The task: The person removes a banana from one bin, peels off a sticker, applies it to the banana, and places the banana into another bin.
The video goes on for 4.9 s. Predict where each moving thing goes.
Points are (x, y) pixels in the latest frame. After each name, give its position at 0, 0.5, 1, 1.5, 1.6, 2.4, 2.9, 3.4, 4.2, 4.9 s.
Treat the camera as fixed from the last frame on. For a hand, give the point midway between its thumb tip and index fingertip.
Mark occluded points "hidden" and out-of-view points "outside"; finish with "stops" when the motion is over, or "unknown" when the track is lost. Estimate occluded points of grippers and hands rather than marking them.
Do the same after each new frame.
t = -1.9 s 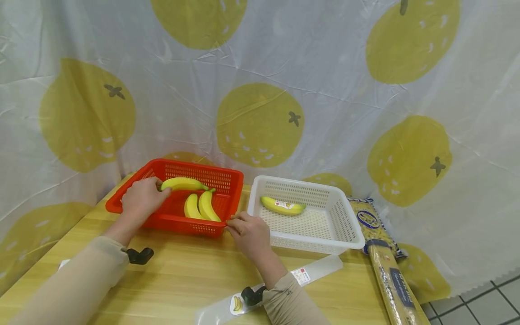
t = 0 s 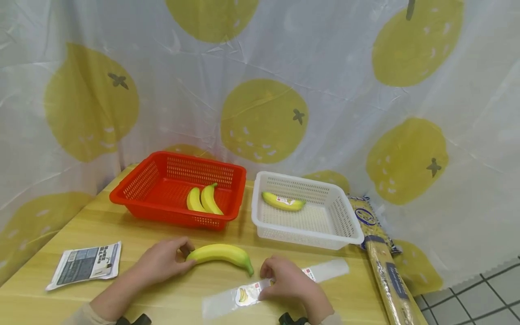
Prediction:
long translucent sticker backing strip: (272, 288) (271, 289) (268, 283) (264, 289) (264, 289) (254, 280) (291, 280) stops
white sticker with banana picture: (249, 293) (249, 288) (251, 256) (251, 263) (251, 263) (249, 265) hidden hidden hidden hidden
left hand: (189, 260) (199, 251) (247, 276) (241, 271) (240, 270) (240, 270) (242, 274) (240, 272) stops
right hand: (256, 291) (256, 294) (250, 270) (245, 269) (244, 270) (242, 271) (242, 273) (242, 274) (242, 276) (241, 279)

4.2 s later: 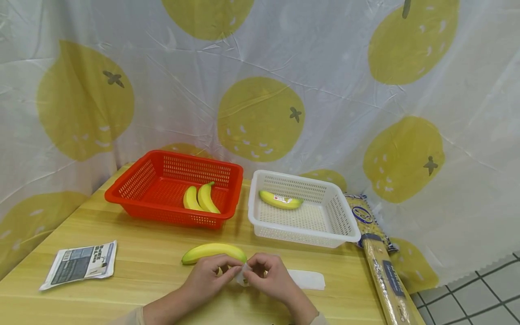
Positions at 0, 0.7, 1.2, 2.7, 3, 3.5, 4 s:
long translucent sticker backing strip: (288, 278) (289, 278) (289, 277) (246, 280) stops

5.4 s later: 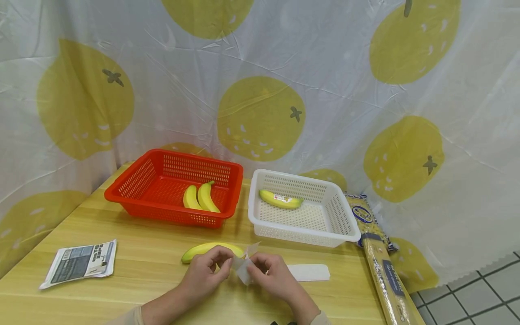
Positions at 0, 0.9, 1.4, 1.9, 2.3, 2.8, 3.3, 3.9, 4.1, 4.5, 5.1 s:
long translucent sticker backing strip: (246, 276) (246, 276) (246, 277) (246, 278) (246, 279) (247, 280) (247, 281) (252, 298) (262, 306) (265, 288) (262, 281)
white sticker with banana picture: (238, 262) (236, 261) (235, 261) (234, 260) (234, 260) (233, 259) (231, 259) (226, 259) (226, 257) (225, 259) (223, 270)
left hand: (227, 262) (225, 261) (223, 260) (223, 260) (221, 260) (220, 259) (219, 258) (210, 251) (207, 254) (205, 264) (208, 273)
right hand: (240, 270) (239, 271) (239, 269) (239, 268) (238, 268) (239, 268) (239, 269) (234, 291) (235, 305) (243, 288) (227, 256)

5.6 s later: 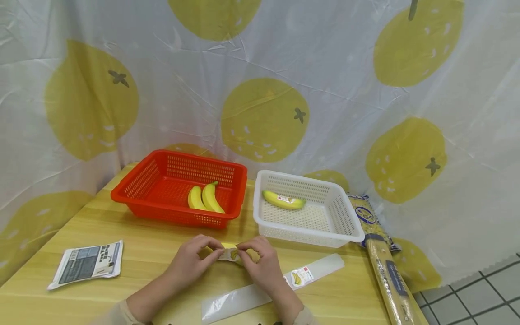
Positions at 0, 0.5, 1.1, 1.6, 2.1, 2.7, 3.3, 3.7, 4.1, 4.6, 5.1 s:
yellow banana with green stem: (226, 246) (232, 242) (236, 242) (235, 243) (232, 246) (231, 248) stops

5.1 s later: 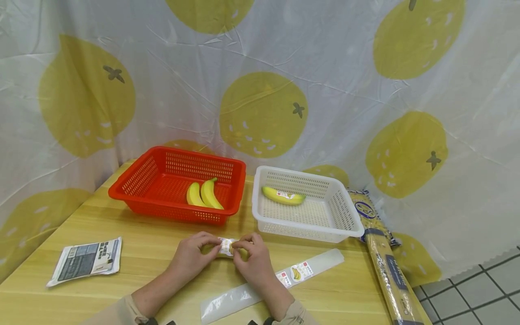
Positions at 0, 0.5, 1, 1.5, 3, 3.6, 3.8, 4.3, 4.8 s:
yellow banana with green stem: (227, 247) (227, 248) (227, 247) (227, 250) (227, 249) (235, 253) (243, 253) (259, 252) (270, 248)
white sticker with banana picture: (227, 246) (227, 247) (227, 247) (229, 249) (229, 248) (236, 252) (245, 252) (260, 251) (271, 247)
left hand: (215, 247) (214, 247) (215, 245) (221, 248) (216, 244) (218, 247) (229, 237) (255, 217) (255, 217)
right hand: (228, 251) (228, 250) (228, 250) (222, 251) (227, 249) (241, 254) (251, 254) (267, 254) (278, 253)

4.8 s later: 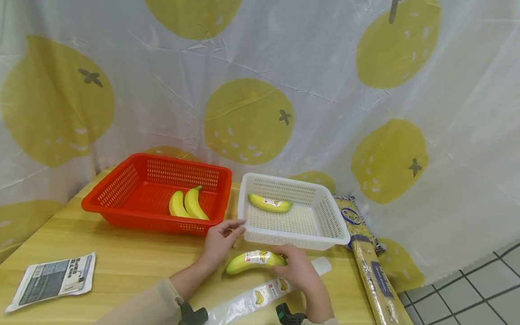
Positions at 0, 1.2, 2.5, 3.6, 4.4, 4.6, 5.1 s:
yellow banana with green stem: (257, 258) (269, 214) (269, 213) (269, 213) (277, 217) stops
white sticker with banana picture: (258, 257) (272, 212) stops
left hand: (241, 226) (240, 227) (240, 228) (240, 228) (210, 198) (180, 189) (169, 199)
right hand: (264, 263) (279, 220) (280, 222) (281, 215) (243, 213) (217, 218) (209, 225)

